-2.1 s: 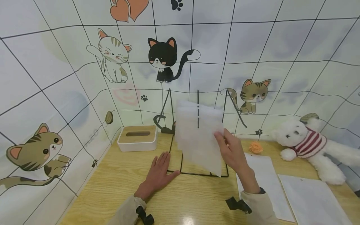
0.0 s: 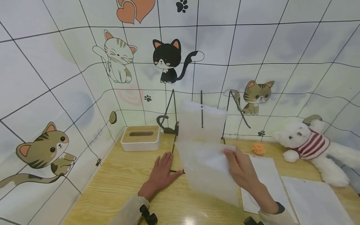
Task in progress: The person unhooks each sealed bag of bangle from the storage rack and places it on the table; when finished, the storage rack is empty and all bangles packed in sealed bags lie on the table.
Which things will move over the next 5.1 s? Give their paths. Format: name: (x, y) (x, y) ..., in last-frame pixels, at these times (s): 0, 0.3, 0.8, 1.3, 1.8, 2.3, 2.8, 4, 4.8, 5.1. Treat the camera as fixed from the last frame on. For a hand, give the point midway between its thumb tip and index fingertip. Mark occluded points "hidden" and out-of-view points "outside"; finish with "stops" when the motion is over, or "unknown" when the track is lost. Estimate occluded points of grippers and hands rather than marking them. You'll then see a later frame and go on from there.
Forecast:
sealed bag with pale bangle: (209, 171) (214, 184) (217, 194) (217, 205) (213, 209) (207, 209) (204, 209) stops
right hand: (228, 155) (233, 163) (241, 177) (231, 187) (230, 196) (228, 199) (226, 202) (220, 166) stops

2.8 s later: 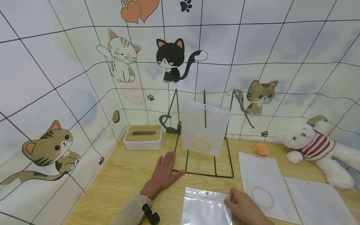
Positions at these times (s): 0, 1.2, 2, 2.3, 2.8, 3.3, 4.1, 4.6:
right hand: (228, 203) (223, 166) stops

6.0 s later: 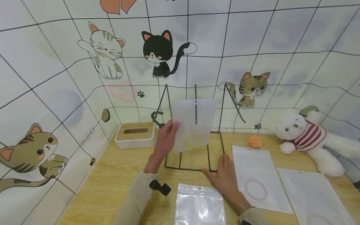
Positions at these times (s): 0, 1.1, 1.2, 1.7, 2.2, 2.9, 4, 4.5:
sealed bag with yellow bangle: (193, 126) (192, 138) (192, 138) (194, 143) (194, 144) (195, 146) (180, 159) (162, 166)
left hand: (183, 122) (184, 122) (184, 122) (183, 124) (183, 125) (183, 127) (164, 136) (145, 142)

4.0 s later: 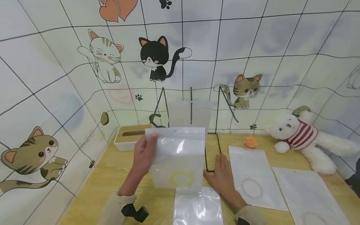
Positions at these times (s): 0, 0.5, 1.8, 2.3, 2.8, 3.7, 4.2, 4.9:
sealed bag with yellow bangle: (177, 159) (163, 165) (120, 177) (118, 178) (117, 179) stops
left hand: (161, 136) (143, 142) (112, 146) (111, 150) (110, 151) (117, 156) stops

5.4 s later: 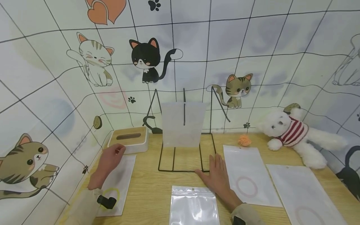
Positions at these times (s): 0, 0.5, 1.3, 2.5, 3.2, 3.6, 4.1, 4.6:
sealed bag with grayish-pink bangle: (183, 124) (183, 124) (183, 124) (182, 130) (180, 136) (181, 138) (181, 144) (180, 148)
left hand: (126, 148) (149, 132) (165, 114) (173, 113) (171, 118) (166, 125) (167, 128) (167, 130)

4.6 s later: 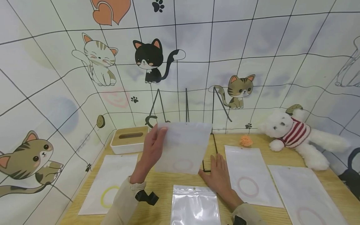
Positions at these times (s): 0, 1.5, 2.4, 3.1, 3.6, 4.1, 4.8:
sealed bag with grayish-pink bangle: (182, 148) (145, 165) (147, 191) (147, 200) (148, 202) stops
left hand: (169, 130) (131, 142) (138, 163) (142, 175) (143, 178) (143, 179) unknown

